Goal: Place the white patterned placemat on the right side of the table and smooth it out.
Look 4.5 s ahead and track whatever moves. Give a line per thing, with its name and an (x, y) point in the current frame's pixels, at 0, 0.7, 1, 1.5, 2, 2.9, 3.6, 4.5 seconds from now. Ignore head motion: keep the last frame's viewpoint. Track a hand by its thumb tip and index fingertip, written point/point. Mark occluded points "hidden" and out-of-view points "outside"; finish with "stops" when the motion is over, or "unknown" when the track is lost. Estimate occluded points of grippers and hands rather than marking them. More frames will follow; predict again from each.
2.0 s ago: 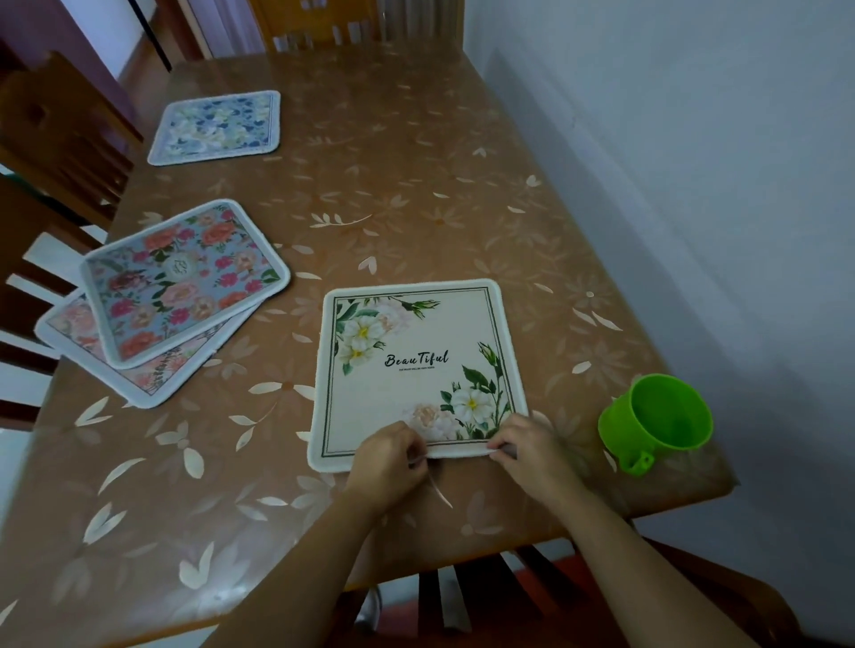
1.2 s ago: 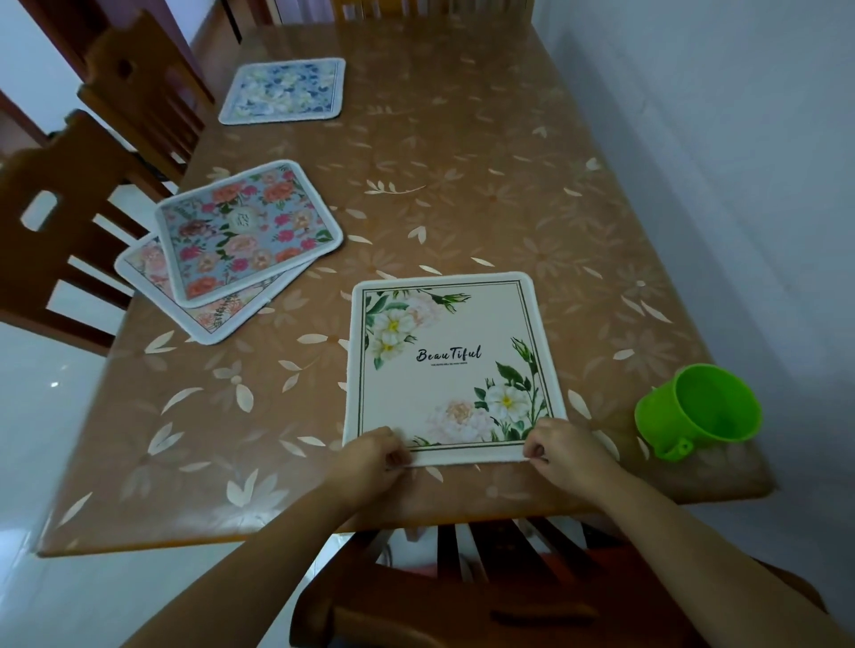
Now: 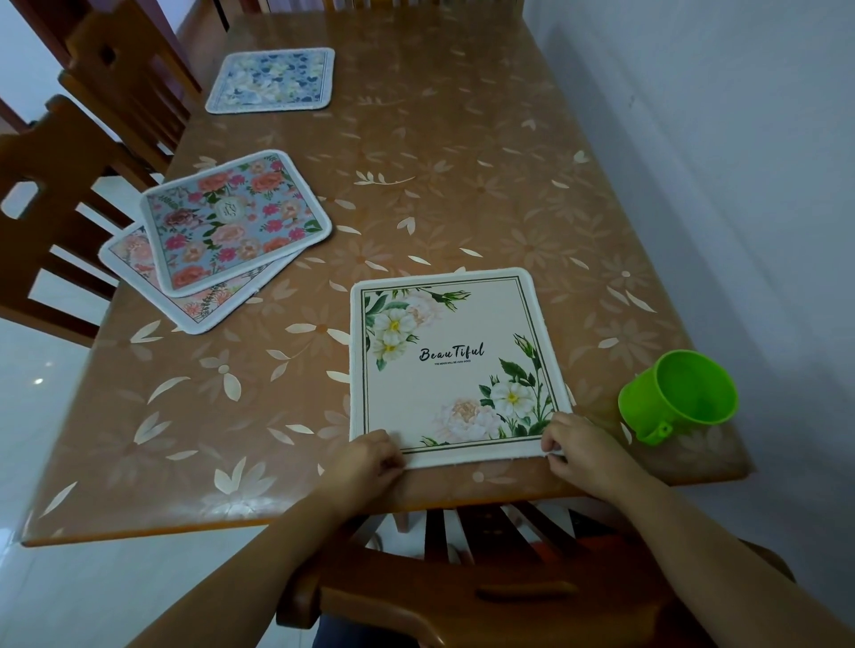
white floral placemat with lettering: (453, 361) (455, 363) (454, 363) (454, 361) (453, 362) (455, 364) (454, 361) (435, 354)
left hand: (399, 463)/(400, 462) (398, 464)/(400, 464) (398, 466)/(400, 465) (427, 453)/(442, 414) (449, 361)/(448, 319) (432, 346)/(416, 308) (450, 420)/(434, 371) (63, 512)/(56, 462)
right hand: (550, 446)/(544, 442) (548, 453)/(544, 451) (546, 455)/(544, 453) (501, 461)/(494, 401) (452, 382)/(450, 330) (479, 344)/(499, 310) (455, 422)/(469, 389) (103, 497)/(105, 452)

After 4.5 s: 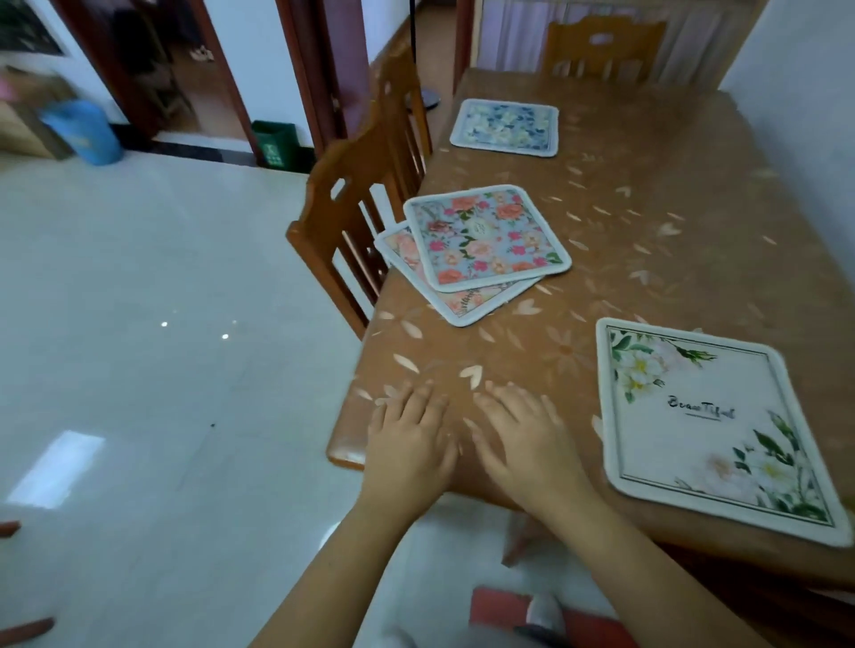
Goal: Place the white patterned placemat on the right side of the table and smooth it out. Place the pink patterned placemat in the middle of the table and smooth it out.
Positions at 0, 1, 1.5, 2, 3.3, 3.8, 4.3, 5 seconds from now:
light blue placemat with pink roses: (484, 234) (484, 234) (484, 234) (484, 234) (484, 234) (478, 229) (476, 212) (439, 124)
left hand: (446, 442)/(443, 401) (252, 270)/(254, 241) (269, 208)/(280, 186) (318, 179)/(335, 163) (408, 245)/(430, 234) (413, 237)/(424, 233) (430, 205)/(435, 209) (419, 69)/(420, 72)
right hand: (478, 439)/(479, 404) (264, 256)/(282, 233) (284, 201)/(307, 188) (326, 186)/(351, 178) (420, 250)/(448, 244) (415, 252)/(435, 248) (436, 224)/(440, 222) (429, 99)/(427, 92)

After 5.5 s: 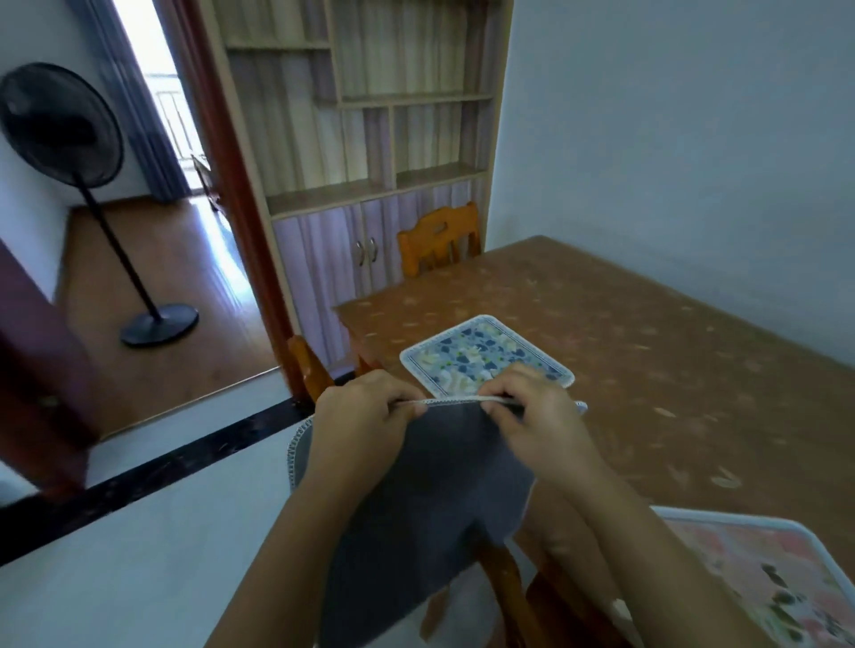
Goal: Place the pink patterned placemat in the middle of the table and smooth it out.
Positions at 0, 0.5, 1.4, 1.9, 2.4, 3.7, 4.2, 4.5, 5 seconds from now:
light blue placemat with pink roses: (421, 501) (239, 460) (217, 291) (239, 257) (284, 231) (421, 205) (446, 202) (472, 199) (526, 196)
left hand: (418, 395)/(425, 394) (187, 364)/(194, 366) (188, 253)/(192, 253) (222, 222)/(223, 221) (274, 203)/(275, 203) (447, 178)/(446, 177) (484, 180)/(482, 180) (512, 181)/(511, 181) (552, 186)/(554, 185)
right hand: (486, 401)/(479, 401) (246, 361)/(237, 362) (224, 252)/(220, 253) (251, 225)/(248, 225) (290, 205)/(289, 203) (445, 184)/(445, 181) (476, 190)/(475, 187) (503, 193)/(503, 189) (540, 193)/(541, 193)

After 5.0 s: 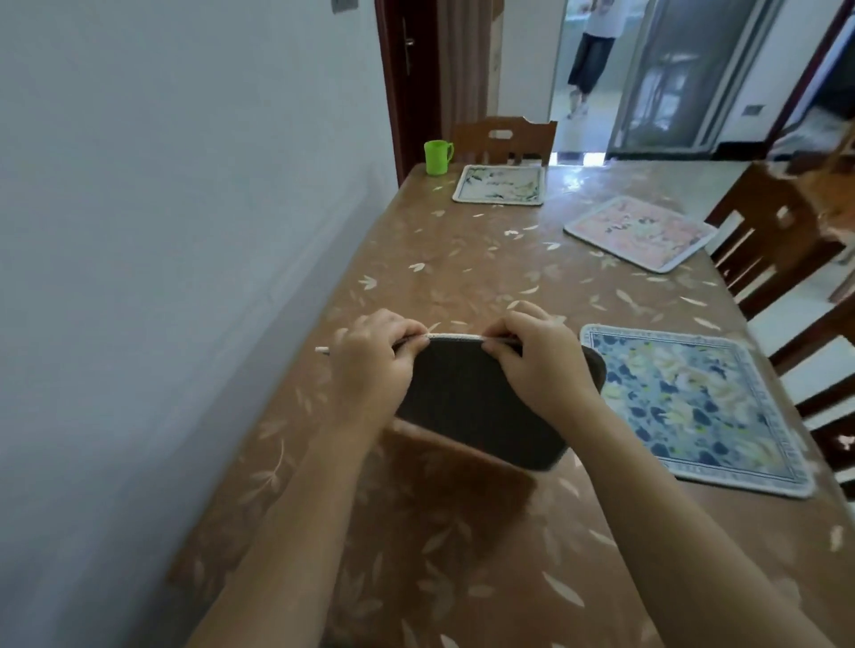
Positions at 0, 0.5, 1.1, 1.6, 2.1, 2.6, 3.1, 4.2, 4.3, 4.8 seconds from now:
light blue placemat with pink roses: (468, 394) (462, 452) (461, 460) (455, 461) (408, 454) (422, 455) (441, 464) (421, 480) (422, 479) (442, 496)
left hand: (421, 337)/(422, 333) (436, 522)/(436, 516) (430, 549)/(429, 538) (378, 544)/(377, 537) (388, 554)/(382, 558) (417, 561)/(418, 553) (446, 552)/(444, 550) (394, 586)/(392, 577) (389, 586)/(387, 577) (388, 605)/(383, 598)
right hand: (489, 338)/(486, 337) (488, 527)/(487, 525) (482, 553)/(481, 549) (480, 554)/(479, 550) (457, 531)/(457, 523) (480, 548)/(473, 544) (489, 574)/(494, 564) (487, 590)/(488, 590) (487, 593)/(488, 590) (507, 628)/(510, 621)

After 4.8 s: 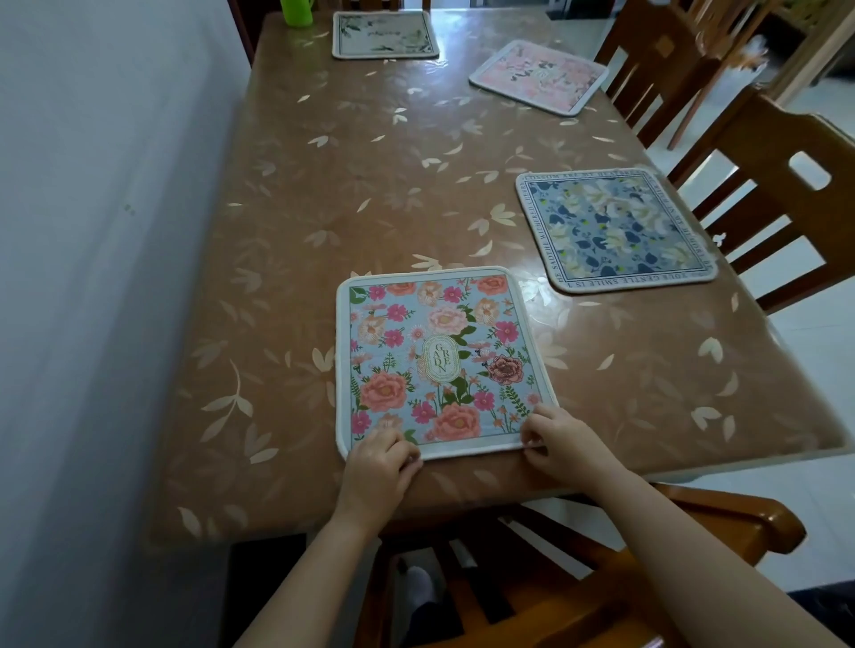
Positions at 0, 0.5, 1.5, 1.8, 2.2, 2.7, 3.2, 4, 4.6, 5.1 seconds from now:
light blue placemat with pink roses: (440, 357) (441, 358) (439, 358) (441, 358) (441, 361) (442, 377) (443, 380) (440, 361) (430, 353) (430, 353)
left hand: (417, 467)/(412, 462) (413, 474)/(408, 469) (412, 473)/(408, 470) (408, 466)/(399, 453) (431, 438)/(412, 388) (433, 343)/(422, 305) (416, 310)/(398, 277) (434, 424)/(411, 376) (437, 474)/(427, 448) (562, 450)/(545, 415)
right hand: (529, 443)/(529, 437) (515, 450)/(527, 441) (516, 449)/(522, 438) (525, 447)/(532, 423) (471, 439)/(478, 385) (443, 364)/(434, 314) (455, 315)/(469, 279) (484, 427)/(502, 374) (482, 438)/(485, 392) (578, 445)/(581, 396)

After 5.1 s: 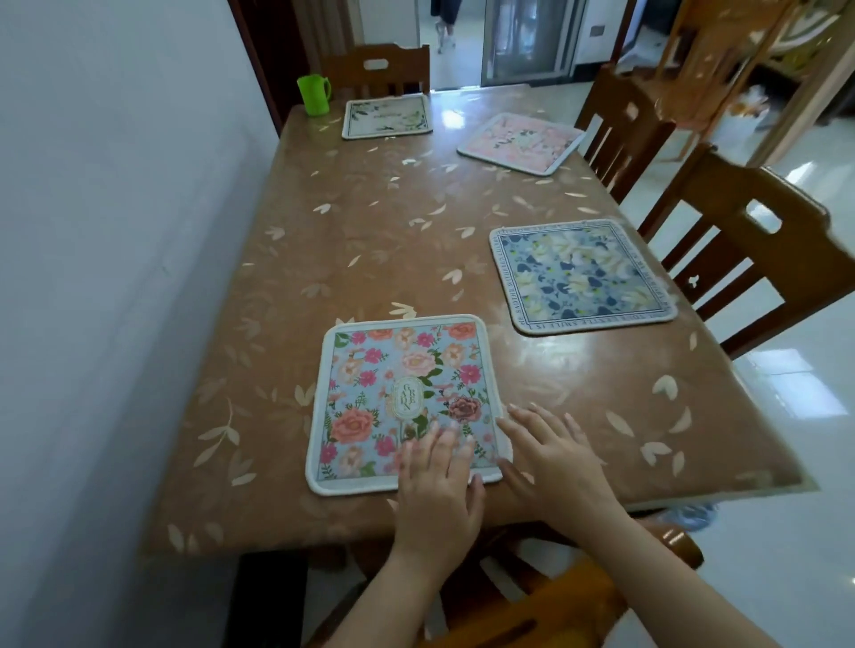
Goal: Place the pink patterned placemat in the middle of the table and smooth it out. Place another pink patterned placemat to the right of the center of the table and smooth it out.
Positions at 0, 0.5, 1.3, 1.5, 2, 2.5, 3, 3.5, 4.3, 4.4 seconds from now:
left hand: (475, 472)/(469, 442) (699, 465)/(673, 430) outside outside outside outside outside (777, 109)/(761, 101) (647, 92)/(634, 86) (630, 96)/(617, 92)
right hand: (503, 471)/(505, 425) (713, 463)/(714, 414) outside outside outside outside outside (796, 103)/(790, 87) (664, 62)/(653, 52) (646, 67)/(636, 58)

